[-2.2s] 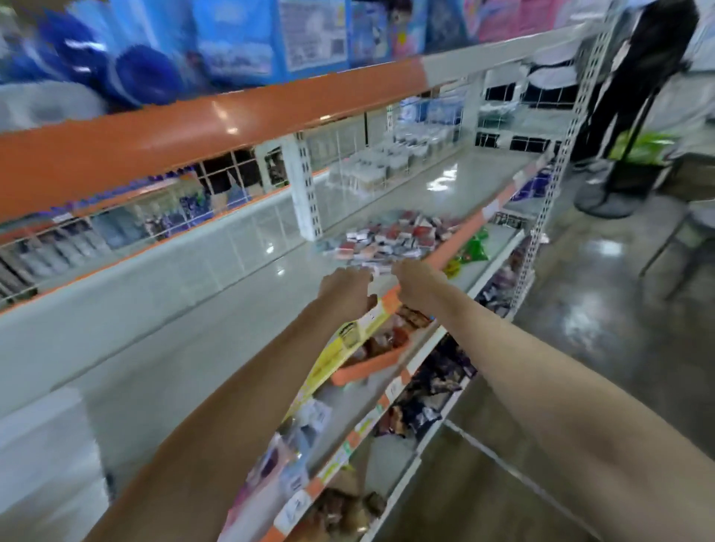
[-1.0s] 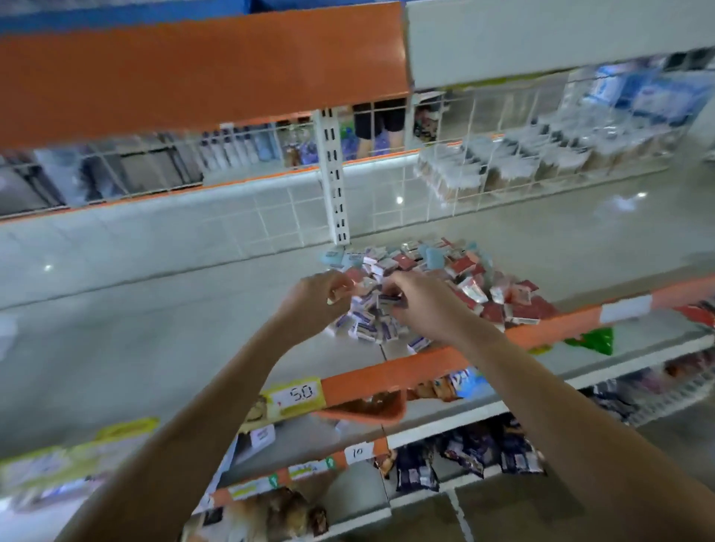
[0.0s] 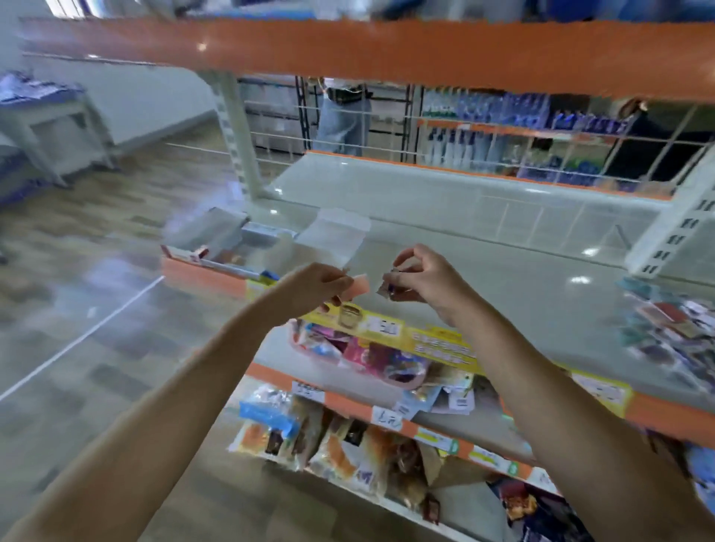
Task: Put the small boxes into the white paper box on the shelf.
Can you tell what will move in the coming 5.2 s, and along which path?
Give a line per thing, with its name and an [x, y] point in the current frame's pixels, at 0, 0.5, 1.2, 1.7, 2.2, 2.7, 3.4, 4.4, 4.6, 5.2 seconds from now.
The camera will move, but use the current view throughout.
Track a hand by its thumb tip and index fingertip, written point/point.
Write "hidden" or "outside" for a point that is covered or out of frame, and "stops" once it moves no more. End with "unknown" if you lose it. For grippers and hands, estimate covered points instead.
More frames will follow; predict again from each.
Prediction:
pink eraser: [356, 287] [267, 241] [268, 230] [271, 236] [268, 240] [270, 241] [257, 233] [240, 244] stops
blue and white small box: [387, 288] [300, 247] [290, 254] [279, 274] stops
left hand: [348, 280]/[352, 295] [265, 236]/[267, 249] [266, 227]/[267, 238] [273, 235]/[276, 241] [271, 240]/[268, 245] [270, 241]/[273, 248] [254, 233]/[264, 234] [248, 242]/[256, 244] [245, 241]/[254, 245] [243, 235]/[259, 247]
right hand: [385, 277]/[396, 267] [305, 244]/[306, 238] [289, 253]/[294, 252] [284, 273]/[280, 271] [284, 278]/[279, 276] [282, 276]/[282, 276] [281, 232]/[280, 231] [272, 222]/[271, 221] [267, 230]/[273, 224] [271, 231]/[275, 226]

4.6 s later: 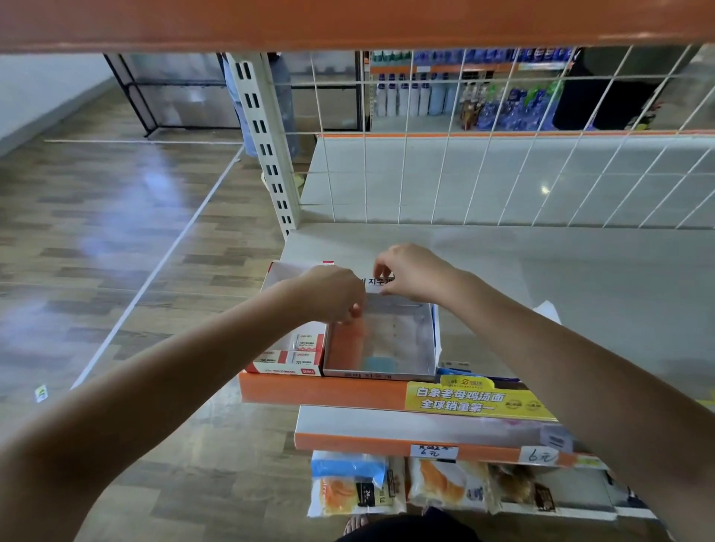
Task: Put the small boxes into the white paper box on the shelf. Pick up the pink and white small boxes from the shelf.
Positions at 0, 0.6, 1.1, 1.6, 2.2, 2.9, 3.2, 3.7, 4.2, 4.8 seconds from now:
pink and white small box: hidden hidden hidden hidden hidden hidden outside outside outside [630, 451]
pink and white small box: hidden hidden hidden hidden hidden hidden outside outside outside [712, 436]
left hand: [353, 312]/[359, 310] [351, 305]/[373, 314] [441, 250]/[438, 244] outside outside outside outside outside outside [612, 441]/[637, 447]
right hand: [378, 286]/[375, 272] [381, 284]/[376, 272] [462, 244]/[457, 225] outside outside outside outside outside outside outside

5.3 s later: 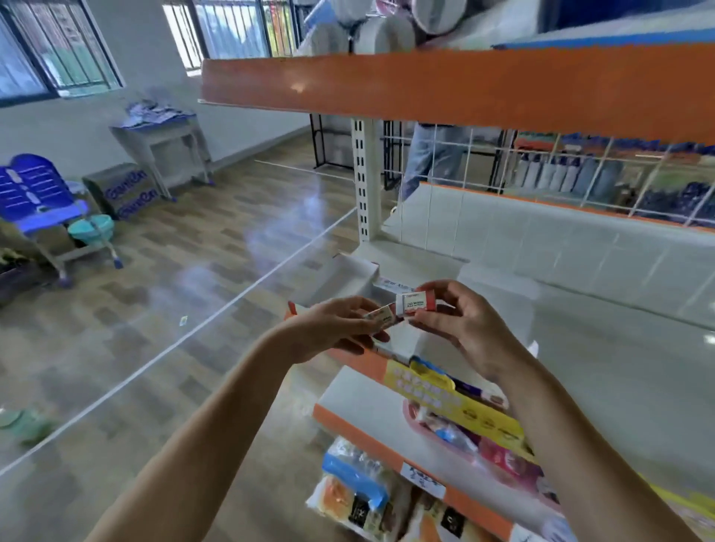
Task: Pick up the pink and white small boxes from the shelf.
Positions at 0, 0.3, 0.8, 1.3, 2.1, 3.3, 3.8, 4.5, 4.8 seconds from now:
pink and white small box: [381, 315] [353, 274] [316, 251] [306, 273] [306, 269] [339, 300] stops
pink and white small box: [416, 303] [378, 263] [328, 248] [321, 290] [312, 298] stops
left hand: [380, 325]/[387, 317] [356, 288]/[362, 282] [315, 258]/[328, 245] [304, 280]/[316, 270] [303, 276]/[316, 267] [341, 294]/[352, 298] [354, 279]/[362, 282] outside outside
right hand: [413, 317]/[415, 291] [376, 275]/[376, 256] [326, 259]/[330, 241] [319, 295]/[324, 285] [310, 295]/[313, 292] [354, 292]/[358, 308] [364, 289]/[365, 300] outside outside

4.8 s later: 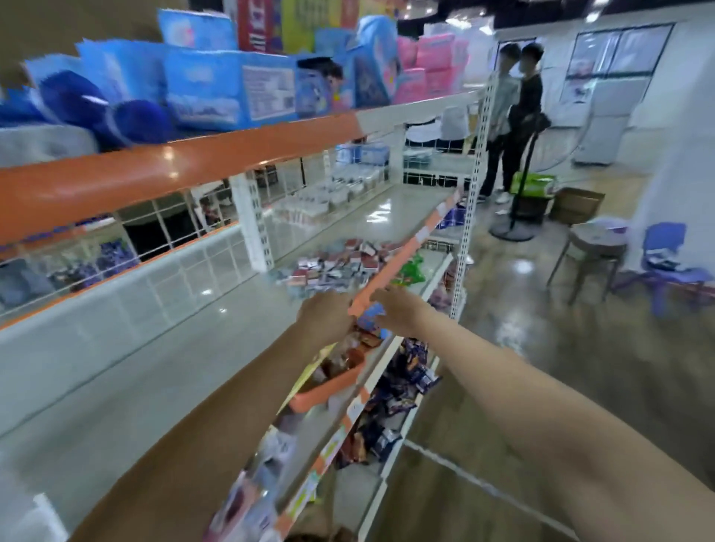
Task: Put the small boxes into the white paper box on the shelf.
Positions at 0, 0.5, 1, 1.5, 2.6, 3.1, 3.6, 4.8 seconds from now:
pink and white small box: hidden hidden [354, 252] [320, 261] outside outside hidden hidden
pink and white small box: hidden hidden [373, 258] [340, 258] outside outside outside outside
left hand: [352, 316]/[345, 306] [355, 256]/[350, 256] [358, 256]/[356, 251] [324, 265]/[313, 260] outside outside unknown
right hand: [375, 313]/[370, 294] [376, 265]/[376, 258] [371, 259]/[368, 254] [341, 264]/[334, 254] outside outside outside outside

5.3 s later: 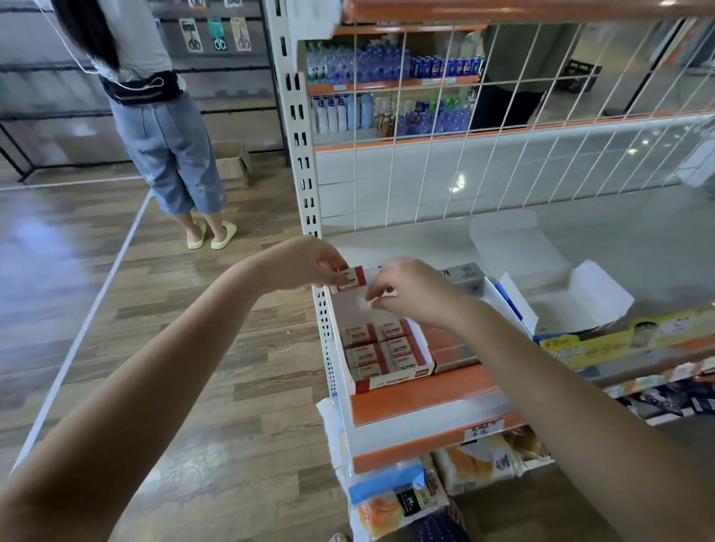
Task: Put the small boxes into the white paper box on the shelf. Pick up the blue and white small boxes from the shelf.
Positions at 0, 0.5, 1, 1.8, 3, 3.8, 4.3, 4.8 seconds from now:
pink and white small box: [350, 278] [379, 308] [382, 314] [390, 311] stops
left hand: [351, 280]/[351, 278] [380, 300]/[379, 297] [382, 305]/[380, 300] [431, 248]/[419, 246] outside outside outside outside
right hand: [370, 298]/[364, 294] [405, 303]/[412, 306] [403, 302]/[412, 310] [455, 269]/[450, 257] outside outside outside outside

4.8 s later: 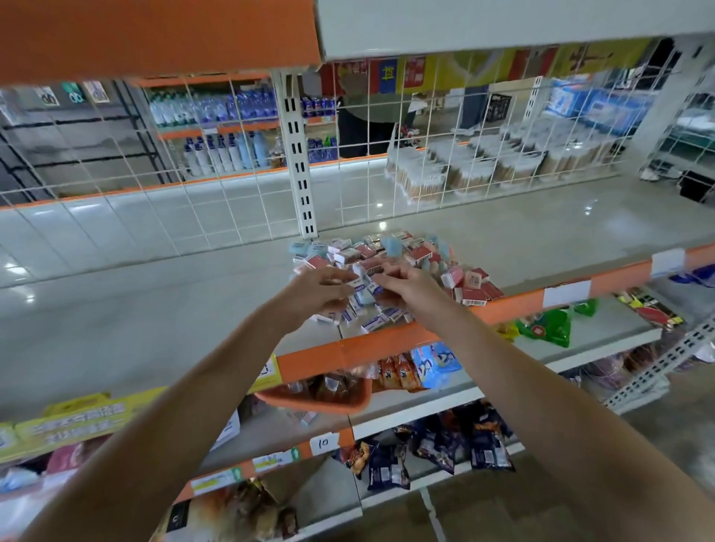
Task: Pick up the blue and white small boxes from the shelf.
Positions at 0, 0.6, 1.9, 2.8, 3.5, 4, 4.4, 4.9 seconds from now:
blue and white small box: [353, 286] [272, 300] outside outside outside outside outside outside
blue and white small box: [374, 287] [304, 296] outside outside outside outside stops
left hand: [351, 292]/[356, 279] [265, 313]/[267, 294] outside outside outside outside outside outside
right hand: [373, 278]/[373, 279] [302, 307]/[301, 290] outside outside outside outside outside outside

